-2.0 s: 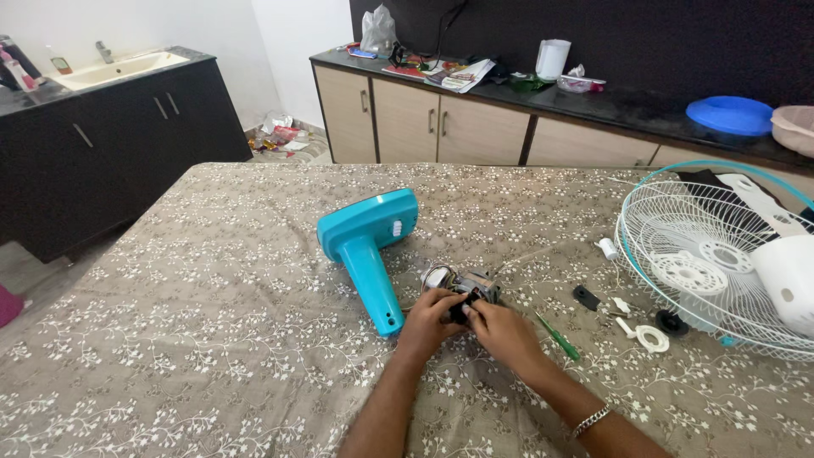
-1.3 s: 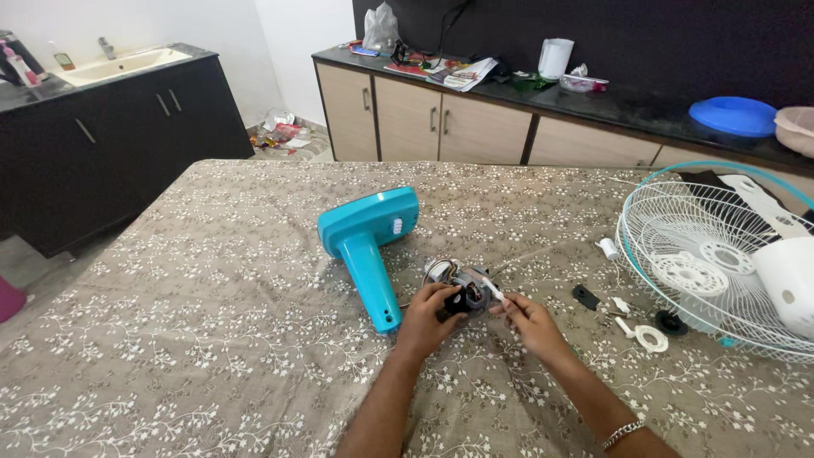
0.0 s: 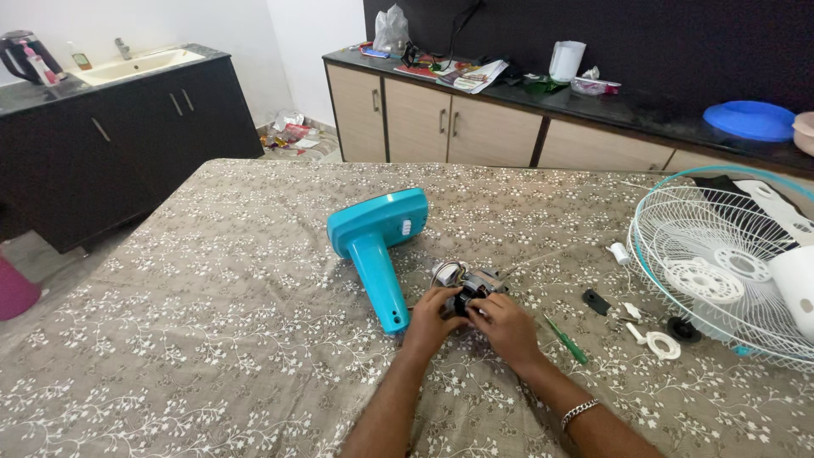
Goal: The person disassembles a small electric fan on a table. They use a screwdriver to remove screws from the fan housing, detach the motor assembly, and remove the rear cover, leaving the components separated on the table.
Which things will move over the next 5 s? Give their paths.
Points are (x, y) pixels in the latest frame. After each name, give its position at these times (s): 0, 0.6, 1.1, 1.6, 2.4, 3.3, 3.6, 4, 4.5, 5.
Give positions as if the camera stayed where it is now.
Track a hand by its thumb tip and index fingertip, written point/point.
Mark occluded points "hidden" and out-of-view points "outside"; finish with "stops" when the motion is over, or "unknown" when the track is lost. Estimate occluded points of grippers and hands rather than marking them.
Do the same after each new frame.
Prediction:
green screwdriver: (566, 341) (566, 341) (566, 341) (566, 341) (566, 341) (566, 341) (566, 341) (566, 341) (559, 322) (561, 324)
white plastic pin: hidden (523, 312) (541, 311) (522, 306) (503, 312) (618, 284) (603, 286) stops
small white gear: hidden (498, 303) (502, 300) (507, 307) (510, 318) (625, 291) (608, 293) stops
left hand: (468, 323)/(459, 289) (487, 323)/(483, 292) (505, 307)/(502, 292) (507, 318)/(504, 302) (508, 326)/(508, 293) (514, 321)/(514, 313) (513, 318)/(509, 320) (456, 281)/(441, 270) (475, 322)/(453, 289) (469, 332)/(465, 307)
right hand: (469, 315)/(476, 305) (501, 311)/(499, 310) (552, 291)/(532, 291) (540, 299)/(523, 302) (521, 313)/(511, 321) (637, 303)/(641, 304) (614, 296)/(634, 298) (564, 314)/(580, 314) (555, 320)/(559, 316) (549, 324)/(559, 325)

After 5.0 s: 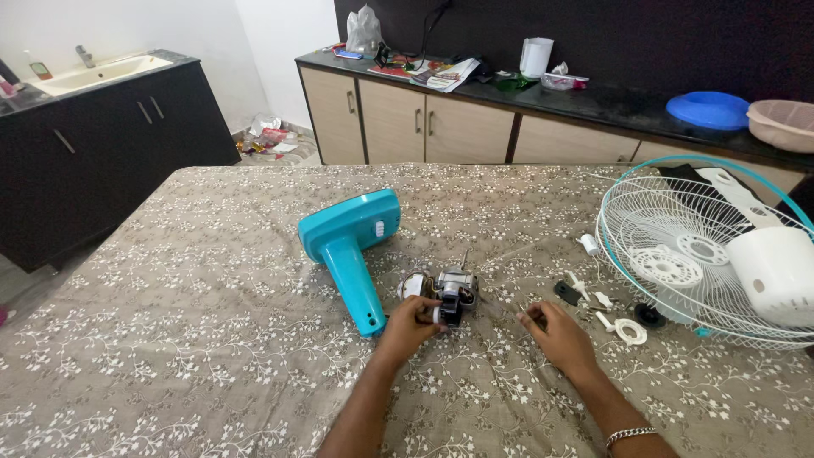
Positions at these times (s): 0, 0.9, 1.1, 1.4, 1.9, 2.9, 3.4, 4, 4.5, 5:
green screwdriver: (532, 318) (528, 316) (526, 320) hidden hidden (532, 319) (496, 301) (497, 315) stops
white plastic neck bracket: (415, 286) (416, 299) (411, 304) (404, 308) (407, 309) stops
left hand: (443, 331)/(439, 307) (423, 318)/(418, 275) (413, 312)/(420, 282) (408, 292)/(409, 287) (463, 337)/(445, 267) (431, 288)/(415, 261) (457, 277)/(439, 280) (461, 299)/(443, 270) (457, 333)/(435, 311) (459, 324)/(437, 282)
right hand: (521, 319)/(531, 319) (519, 324)/(527, 315) (522, 325)/(524, 316) (548, 303)/(538, 308) (537, 307)/(535, 314) (520, 317)/(527, 315) (480, 296)/(475, 306) (479, 312)/(480, 298) stops

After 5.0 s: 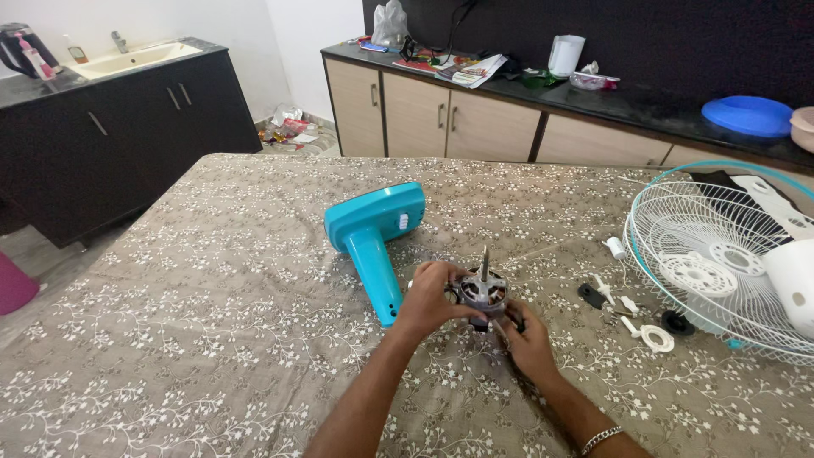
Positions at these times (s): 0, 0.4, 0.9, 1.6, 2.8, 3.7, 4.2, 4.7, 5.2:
teal fan base with stand: (373, 237) (373, 237) (373, 237) (375, 237) (376, 239) (380, 244) (385, 250) (372, 256) (375, 253)
metal fan motor: (483, 294) (488, 297) (487, 305) (486, 295) (513, 278) (497, 255) (510, 277) (506, 285) (504, 290)
green screwdriver: (516, 319) (527, 312) (522, 313) hidden hidden hidden hidden hidden (536, 289)
white plastic neck bracket: (439, 306) (439, 306) (439, 306) (439, 306) (469, 253) (450, 242) (461, 266) (461, 281) (458, 284)
left hand: (480, 322)/(459, 279) (493, 285)/(455, 249) (491, 282)/(461, 264) (373, 261)/(351, 262) (400, 260)/(398, 262) (396, 265)/(395, 266) (408, 278)/(399, 277) (399, 287)/(407, 279) (403, 287)/(406, 280)
right hand: (502, 316)/(503, 301) (517, 302)/(507, 310) (508, 307)/(505, 310) (472, 345)/(484, 317) (522, 297)/(537, 267) (499, 266)/(512, 233) (521, 304)/(533, 276) (515, 318)/(524, 291) (519, 294)/(531, 288)

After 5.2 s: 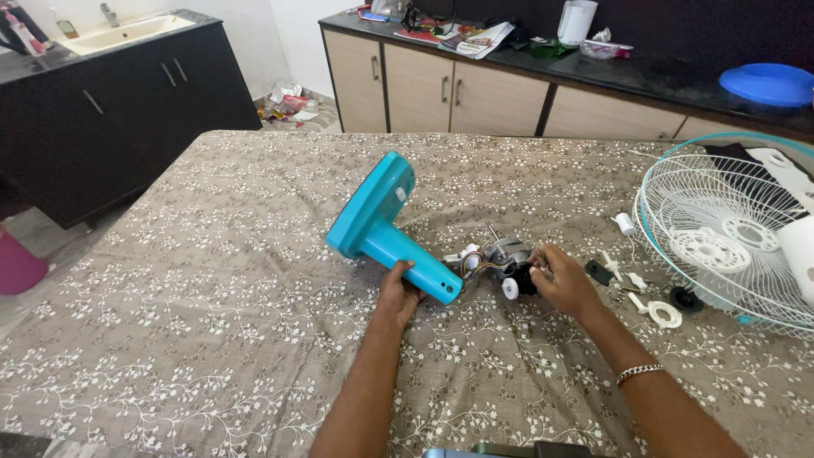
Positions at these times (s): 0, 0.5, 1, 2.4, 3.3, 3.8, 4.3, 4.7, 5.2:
teal fan base with stand: (382, 228) (387, 229) (394, 238) (430, 269) (438, 280) (501, 315) (530, 320) (524, 293) (494, 264)
metal fan motor: (513, 265) (508, 261) (504, 242) (492, 235) (492, 235) (492, 235) (492, 235) (475, 218) (392, 215)
green screwdriver: (546, 265) hidden hidden hidden hidden hidden hidden hidden (570, 255)
white plastic neck bracket: (466, 258) (466, 258) (472, 253) (464, 255) (464, 255) (464, 255) (474, 269) (473, 245) (411, 228)
left hand: (410, 262)/(413, 255) (418, 262)/(413, 254) (432, 265)/(423, 259) (507, 320)/(491, 307) (417, 225)/(407, 204) (418, 226)/(432, 231) (483, 258)/(464, 243) (478, 231)/(457, 222) (401, 219)/(386, 225)
right hand: (527, 269)/(540, 263) (491, 274)/(522, 232) (494, 258)/(513, 230) (472, 266)/(491, 255) (449, 327)/(474, 281) (545, 338)/(551, 305) (588, 331)/(589, 296) (578, 292)/(579, 264) (542, 261)/(544, 235)

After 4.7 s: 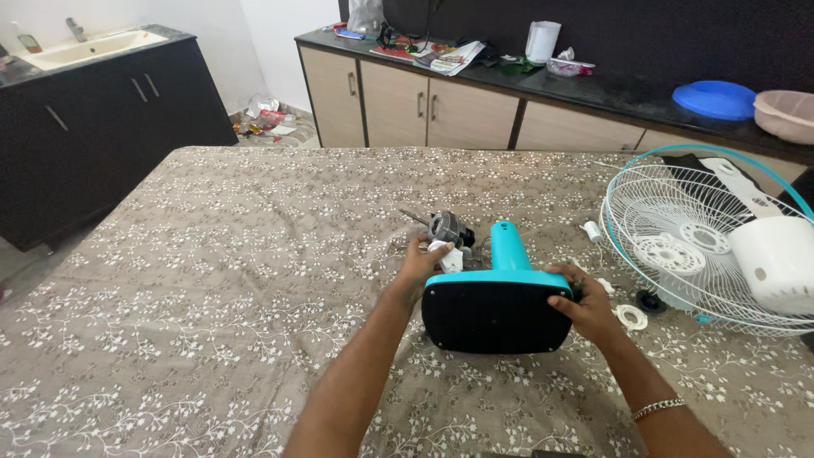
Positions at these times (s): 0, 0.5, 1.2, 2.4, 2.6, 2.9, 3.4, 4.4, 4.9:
teal fan base with stand: (497, 302) (467, 274) (467, 268) (481, 269) (483, 267) (484, 268) (479, 262) stops
metal fan motor: (448, 230) (366, 230) (372, 234) stops
green screwdriver: hidden (539, 263) (549, 252) (489, 299) (483, 295) (466, 270) (449, 283) (439, 285) (434, 273)
white plastic neck bracket: (446, 257) (386, 242) (396, 258) stops
left hand: (451, 243)/(432, 234) (376, 234)/(361, 240) (386, 264)/(386, 269) (436, 268)/(417, 242) (438, 265)/(429, 245) (445, 256)/(432, 243) (436, 259)/(425, 244) (428, 260)/(427, 254) (430, 261)/(423, 246)
right hand: (548, 299)/(548, 272) (513, 270)/(514, 245) (534, 244)/(541, 235) (489, 303)/(485, 287) (472, 301)/(475, 285) (457, 278)/(464, 262) (438, 289)/(448, 275) (436, 290)/(434, 275) (432, 297)/(427, 286)

